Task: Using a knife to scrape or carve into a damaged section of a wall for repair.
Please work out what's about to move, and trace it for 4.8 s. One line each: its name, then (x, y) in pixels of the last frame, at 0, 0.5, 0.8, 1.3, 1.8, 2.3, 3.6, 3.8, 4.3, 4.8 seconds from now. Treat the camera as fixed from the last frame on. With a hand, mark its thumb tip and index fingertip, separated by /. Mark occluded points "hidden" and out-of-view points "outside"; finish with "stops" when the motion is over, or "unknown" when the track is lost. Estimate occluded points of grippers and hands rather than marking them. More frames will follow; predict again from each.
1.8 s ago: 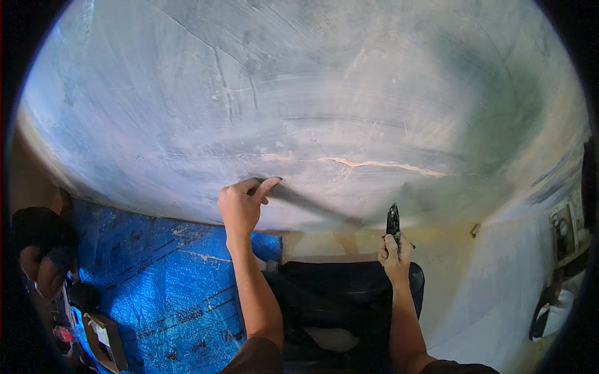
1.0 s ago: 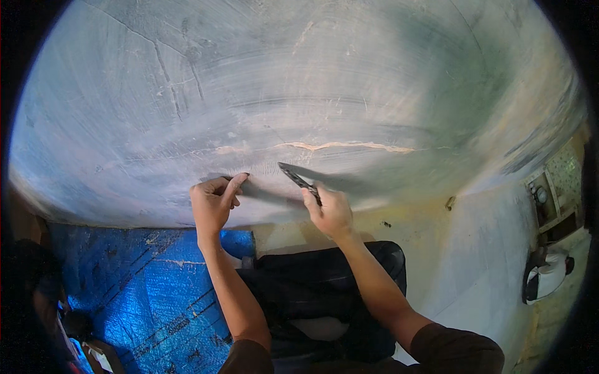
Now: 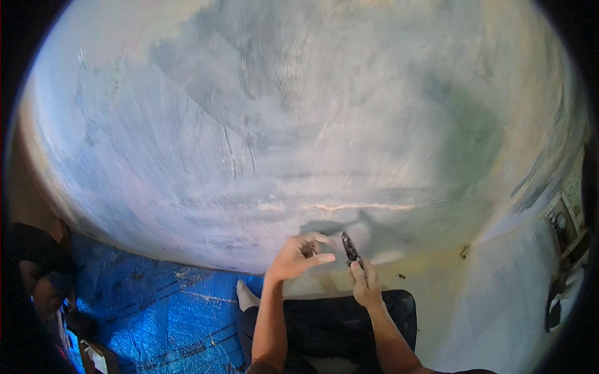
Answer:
black folding knife: (353, 254) (363, 245) (407, 182) (446, 45) (441, 37) (443, 31) (440, 37) stops
left hand: (334, 256)/(329, 250) (358, 257)/(349, 265) (345, 256)/(341, 261) (390, 37)/(372, 0) (419, 41)/outside (421, 43)/(431, 11) (415, 42)/(425, 12) (416, 38)/(423, 8) (417, 40)/(424, 9) (413, 36)/(421, 7)
right hand: (354, 262)/(352, 266) (366, 259)/(376, 250) (402, 203)/(419, 193) (445, 58)/(458, 71) (444, 53)/(457, 58) (446, 44)/(459, 57) (442, 49)/(452, 72) (440, 45)/(451, 68) (440, 45)/(451, 70) (439, 43)/(448, 65)

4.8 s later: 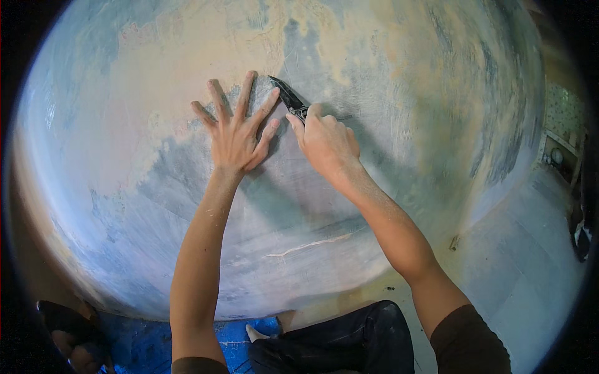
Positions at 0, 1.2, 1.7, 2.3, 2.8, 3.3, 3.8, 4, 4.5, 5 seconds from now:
black folding knife: (297, 108) (297, 109) (297, 110) (297, 107) (294, 83) (300, 102) (308, 98) (309, 102) (315, 107) (339, 165)
left hand: (278, 121)/(277, 93) (274, 121)/(275, 93) (291, 141)/(281, 103) (293, 137)/(283, 99) (290, 114)/(277, 78) (297, 136)/(285, 97) (296, 138)/(289, 100) (296, 138)/(290, 101) (292, 135)/(282, 103) (273, 149)/(265, 140)
right hand: (294, 118)/(317, 124) (293, 119)/(317, 125) (292, 122)/(316, 129) (293, 118)/(317, 124) (288, 95)/(313, 103) (296, 113)/(319, 114) (309, 110)/(329, 95) (311, 112)/(330, 99) (315, 118)/(335, 107) (333, 177)/(358, 177)

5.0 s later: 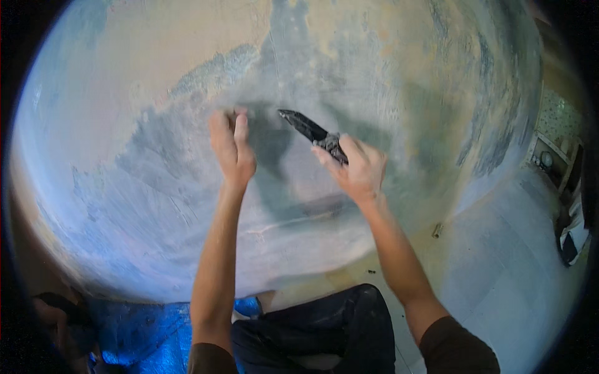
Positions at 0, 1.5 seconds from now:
black folding knife: (321, 138) (336, 310)
left hand: (253, 119)/(245, 110) (313, 315)/(305, 313)
right hand: (314, 150)/(341, 152) (333, 313)/(356, 299)

